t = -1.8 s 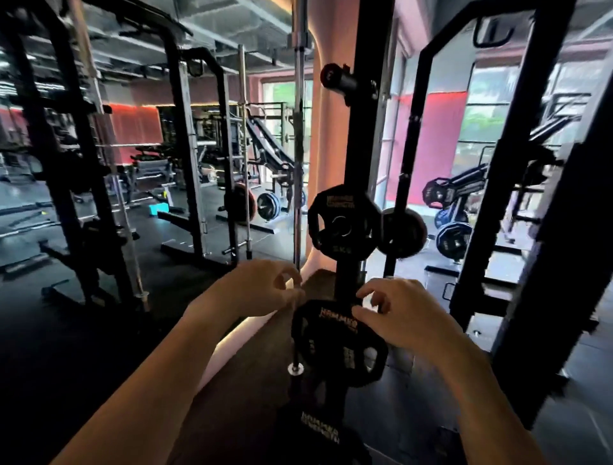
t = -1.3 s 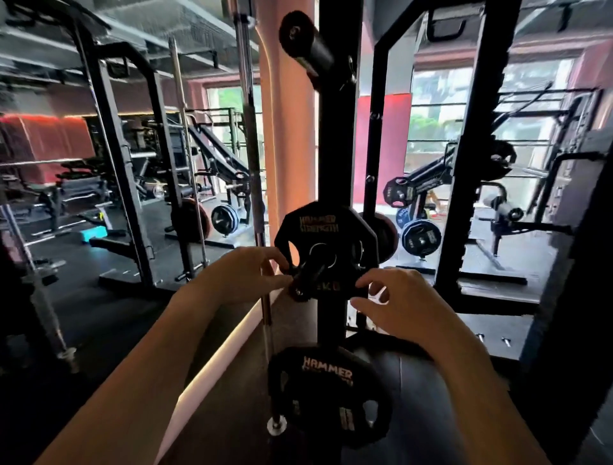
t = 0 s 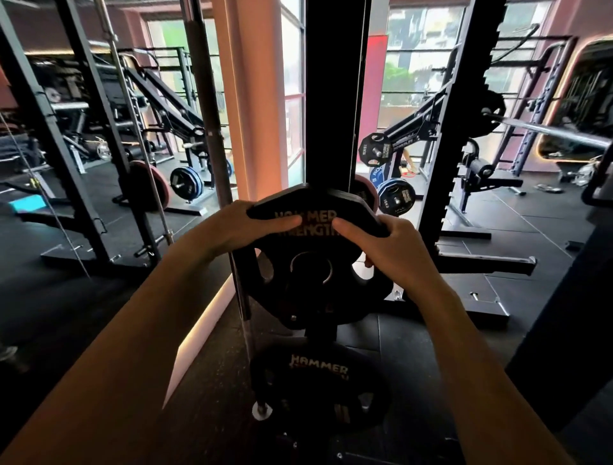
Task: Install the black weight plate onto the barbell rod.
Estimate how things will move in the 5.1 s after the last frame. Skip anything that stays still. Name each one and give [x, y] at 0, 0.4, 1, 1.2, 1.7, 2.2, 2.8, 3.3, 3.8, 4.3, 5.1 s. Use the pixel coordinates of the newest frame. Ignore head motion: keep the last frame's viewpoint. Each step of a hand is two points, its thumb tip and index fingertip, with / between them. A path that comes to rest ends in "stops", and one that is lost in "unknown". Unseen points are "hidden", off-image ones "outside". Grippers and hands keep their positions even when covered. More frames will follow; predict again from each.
black 5 kg weight plate: [312, 261] [305, 283] [303, 455] outside hidden hidden hidden hidden outside outside outside
left hand: [299, 221]/[289, 227] [288, 240]/[282, 233] outside/[232, 346] unknown
right hand: [337, 219]/[351, 239] [335, 243]/[349, 260] outside unknown

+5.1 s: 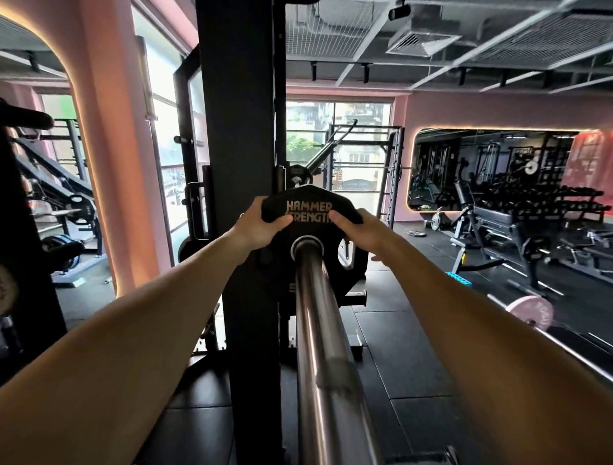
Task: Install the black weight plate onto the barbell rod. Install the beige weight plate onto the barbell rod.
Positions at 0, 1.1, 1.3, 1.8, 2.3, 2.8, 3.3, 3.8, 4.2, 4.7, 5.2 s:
black 5 kg weight plate: [307, 244] [312, 233] stops
small beige weight plate: [4, 290] [4, 290] [4, 290] [4, 290] [4, 290] outside [25, 284] [18, 292] outside outside outside
left hand: [289, 217]/[273, 203] [65, 338]/[60, 332] outside outside outside outside outside outside outside outside unknown
right hand: [328, 209]/[341, 220] [119, 292]/[155, 284] outside outside outside outside outside/[1, 269] outside outside outside unknown

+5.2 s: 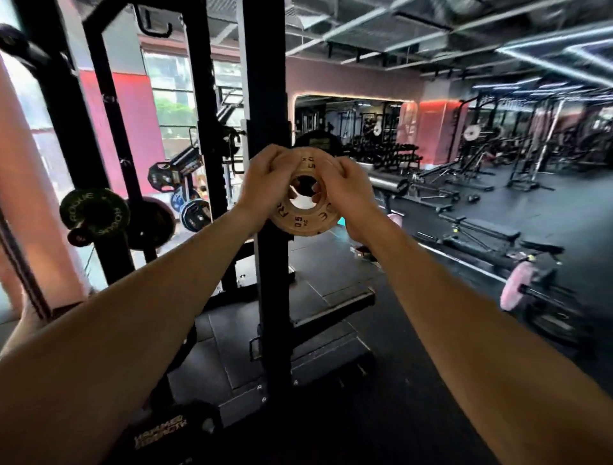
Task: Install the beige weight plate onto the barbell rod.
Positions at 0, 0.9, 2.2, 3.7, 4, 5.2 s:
small beige weight plate: [306, 192] [448, 198] [407, 184] [327, 166] [323, 165] [320, 165]
left hand: [300, 156]/[303, 165] [440, 167]/[435, 175] [398, 162]/[403, 172] [323, 160]/[322, 148] [307, 180]/[315, 155] [377, 163]/[372, 161]
right hand: [324, 157]/[321, 172] [459, 167]/[445, 181] [412, 160]/[401, 169] [335, 151]/[331, 156] [337, 160]/[332, 151] [381, 150]/[379, 157]

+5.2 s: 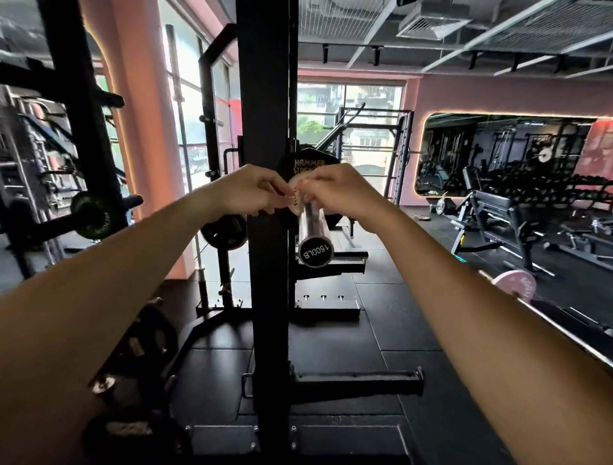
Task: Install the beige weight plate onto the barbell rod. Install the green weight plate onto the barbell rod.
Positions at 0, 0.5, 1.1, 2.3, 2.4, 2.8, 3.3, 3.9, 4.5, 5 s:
small green weight plate: [94, 215] [94, 215] [94, 215] [87, 213] [88, 213] [43, 226] outside [169, 272] [312, 252] [314, 235]
left hand: [291, 202]/[291, 198] [147, 228]/[153, 227] outside [74, 201]/[77, 197] [75, 201]/[78, 199] [33, 213]/[34, 218] outside [156, 226]/[157, 235] [295, 218]/[291, 222] [298, 201]/[297, 203]
right hand: [297, 181]/[295, 192] [158, 212]/[161, 220] outside [93, 208]/[106, 198] [96, 208]/[108, 201] [53, 215]/[60, 210] outside [187, 235]/[196, 222] [336, 226]/[340, 211] [331, 211]/[336, 196]

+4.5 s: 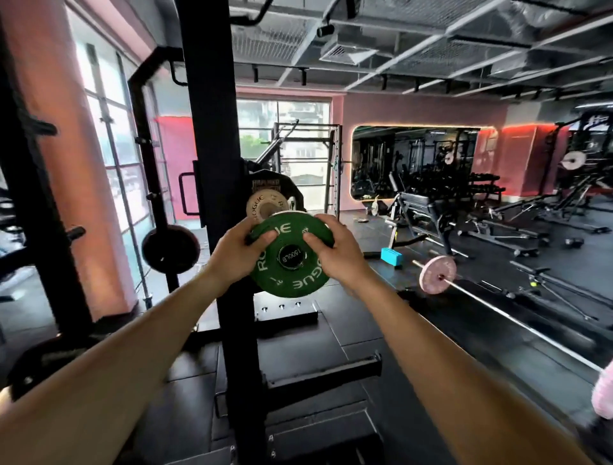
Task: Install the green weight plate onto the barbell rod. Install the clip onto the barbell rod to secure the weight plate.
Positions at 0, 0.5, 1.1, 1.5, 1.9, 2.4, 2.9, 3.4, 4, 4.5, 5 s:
small green weight plate: [291, 255] [285, 244] [277, 228] [276, 226] [276, 226] [270, 217] [267, 212] [268, 209] [262, 215] stops
left hand: [274, 231]/[274, 234] [270, 218]/[269, 219] [263, 208]/[267, 195] [263, 208]/[267, 204] [266, 208]/[264, 211] [259, 213]/[255, 192] [253, 213]/[239, 183] [256, 204]/[247, 193] [229, 201]/[226, 207] [24, 239]/[25, 248] outside
right hand: [306, 234]/[308, 222] [297, 223]/[298, 210] [286, 211]/[286, 203] [285, 211]/[286, 201] [285, 211]/[286, 199] [279, 207]/[283, 196] [276, 203]/[289, 176] [282, 202]/[281, 199] [242, 198]/[240, 199] [50, 236]/[58, 236] outside

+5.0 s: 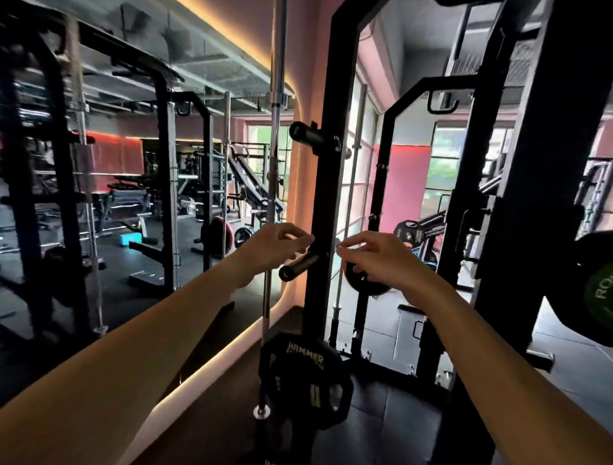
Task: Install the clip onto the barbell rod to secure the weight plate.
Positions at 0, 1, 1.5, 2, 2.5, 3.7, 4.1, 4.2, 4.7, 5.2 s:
black barbell clip: [324, 143] [324, 143] [317, 142] [289, 128] [344, 172] outside outside outside outside outside
left hand: [312, 235]/[310, 241] [306, 159]/[305, 149] [310, 157]/[312, 134] [282, 138]/[282, 116] [333, 179]/[339, 152] outside outside outside outside outside
right hand: [335, 248]/[338, 249] [333, 144]/[340, 138] [326, 142]/[330, 137] [301, 137]/[305, 127] [348, 160]/[356, 152] outside outside outside outside outside

